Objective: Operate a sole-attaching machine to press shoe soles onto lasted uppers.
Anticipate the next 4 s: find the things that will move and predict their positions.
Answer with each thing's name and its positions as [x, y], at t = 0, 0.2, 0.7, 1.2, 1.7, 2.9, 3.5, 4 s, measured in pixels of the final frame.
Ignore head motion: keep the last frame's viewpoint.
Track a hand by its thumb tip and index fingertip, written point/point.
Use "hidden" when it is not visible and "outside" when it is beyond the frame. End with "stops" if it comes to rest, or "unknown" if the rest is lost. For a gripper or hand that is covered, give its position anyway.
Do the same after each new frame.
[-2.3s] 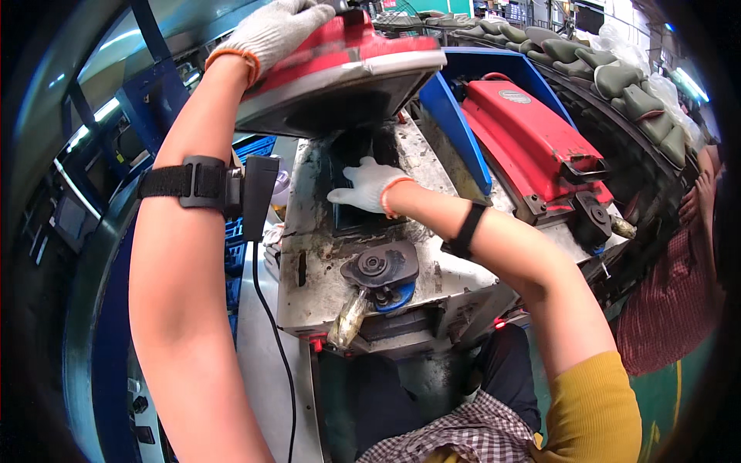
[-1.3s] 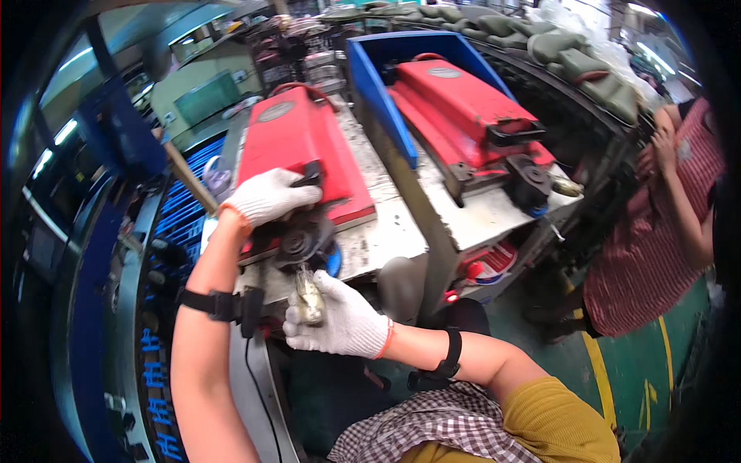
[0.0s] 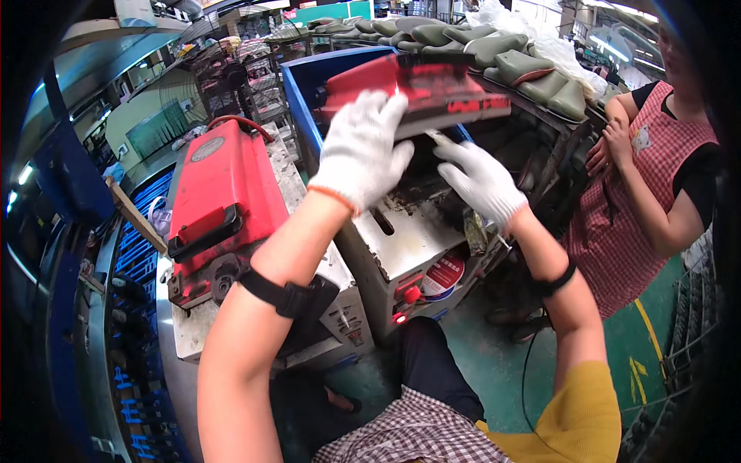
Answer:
red press lid with black handle: [417, 95] [438, 48] [405, 48] stops
black shoe on a last: [423, 171] [403, 142] [424, 139] [371, 298] [355, 344] [125, 382] hidden hidden
left hand: [408, 142]/[405, 100] [406, 58]/[388, 31] [306, 87]/[285, 85] [315, 298]/[302, 227] [299, 361]/[261, 300] [136, 389]/[121, 400] [213, 398]/[196, 384] [206, 396]/[198, 389]
right hand: [450, 169]/[446, 156] [407, 156]/[410, 129] [457, 114]/[445, 122] [464, 300]/[426, 286] [407, 330]/[387, 335] [322, 287]/[305, 269] [261, 301]/[252, 264] [259, 298]/[252, 261]

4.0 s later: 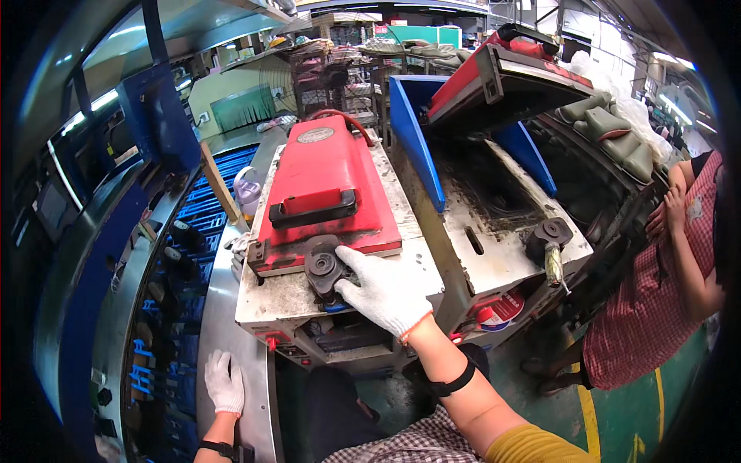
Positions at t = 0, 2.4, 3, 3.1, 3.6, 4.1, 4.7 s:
red press lid with black handle: [509, 83] [509, 83] [489, 75] [498, 83] [494, 162] [484, 161] [483, 158]
black shoe on a last: hidden [511, 176] [486, 171] [490, 169] hidden hidden hidden
left hand: [234, 368]/[227, 359] [469, 60]/[434, 30] [525, 41]/[509, 30] [520, 54]/[509, 38] [516, 182]/[535, 153] [507, 210]/[530, 183] [355, 199]/[355, 180]
right hand: [341, 283]/[342, 247] [526, 167]/[509, 157] [479, 198]/[484, 162] [490, 198]/[492, 167] [523, 284]/[527, 258] [578, 242]/[578, 227] [522, 198]/[521, 189]

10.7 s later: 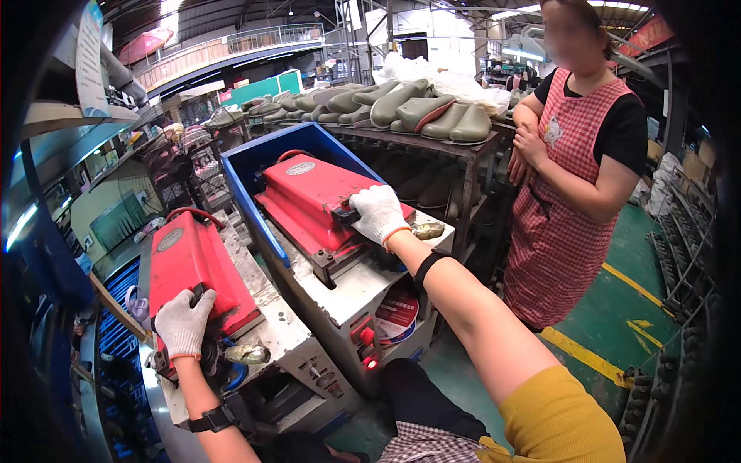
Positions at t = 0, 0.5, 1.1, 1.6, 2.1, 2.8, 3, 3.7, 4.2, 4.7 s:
red press lid with black handle: [197, 278] [197, 278] [197, 278] [197, 278] [197, 278] [187, 285] [168, 236] [135, 216] stops
cam latch with tape-wrapped lever: [229, 354] [229, 354] [229, 354] [229, 354] [218, 353] [206, 372] stops
black shoe on a last: hidden hidden hidden hidden hidden hidden [184, 299] [180, 303] [134, 432] hidden
left hand: [210, 294]/[192, 310] [211, 294]/[194, 309] [214, 292]/[196, 305] [215, 291]/[198, 307] [211, 301]/[203, 312] [199, 288]/[190, 293] [152, 221]/[141, 201] [137, 325]/[155, 316] [120, 435]/[121, 421] unknown
right hand: [352, 216]/[354, 210] [353, 215]/[357, 209] [356, 213]/[360, 209] [355, 215]/[362, 209] [243, 343]/[226, 316] [216, 433]/[191, 405] [204, 347]/[194, 338] [175, 286]/[178, 281] [220, 335]/[212, 300] [265, 344]/[251, 324]

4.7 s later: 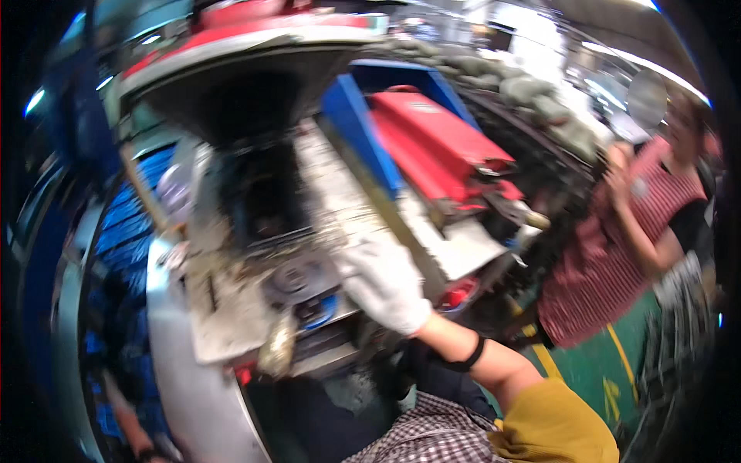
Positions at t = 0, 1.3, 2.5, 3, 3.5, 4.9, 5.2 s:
red press lid with black handle: [249, 69] [249, 69] [256, 72] [293, 178] [320, 174] [396, 161] [396, 161]
cam latch with tape-wrapped lever: [293, 303] [293, 303] [293, 303] [272, 304] [314, 291] [362, 289] [362, 289]
right hand: [349, 283]/[342, 255] [307, 290]/[292, 264] [245, 214]/[258, 186] [279, 366]/[243, 354] [330, 307]/[311, 313] [498, 200]/[497, 207] [500, 199]/[499, 208]

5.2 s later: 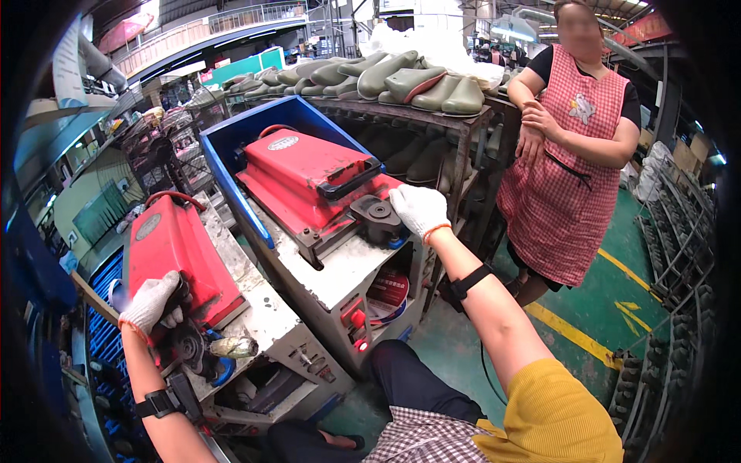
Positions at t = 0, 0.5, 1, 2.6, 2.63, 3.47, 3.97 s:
red press lid with black handle: [307, 176] [307, 176] [307, 176] [306, 96] [309, 91] [291, 97] [291, 97]
black shoe on a last: hidden hidden hidden [303, 185] [303, 184] [315, 185] [162, 389]
left hand: [174, 269]/[182, 300] [173, 268]/[181, 298] [165, 270]/[170, 291] [289, 122]/[278, 82] [279, 117]/[270, 71] [277, 192]/[253, 152] [158, 432]/[161, 385]
right hand: [393, 194]/[400, 201] [392, 193]/[399, 200] [390, 194]/[397, 200] [329, 199]/[331, 169] [317, 194]/[321, 167] [323, 156]/[317, 181] [213, 415]/[178, 333]

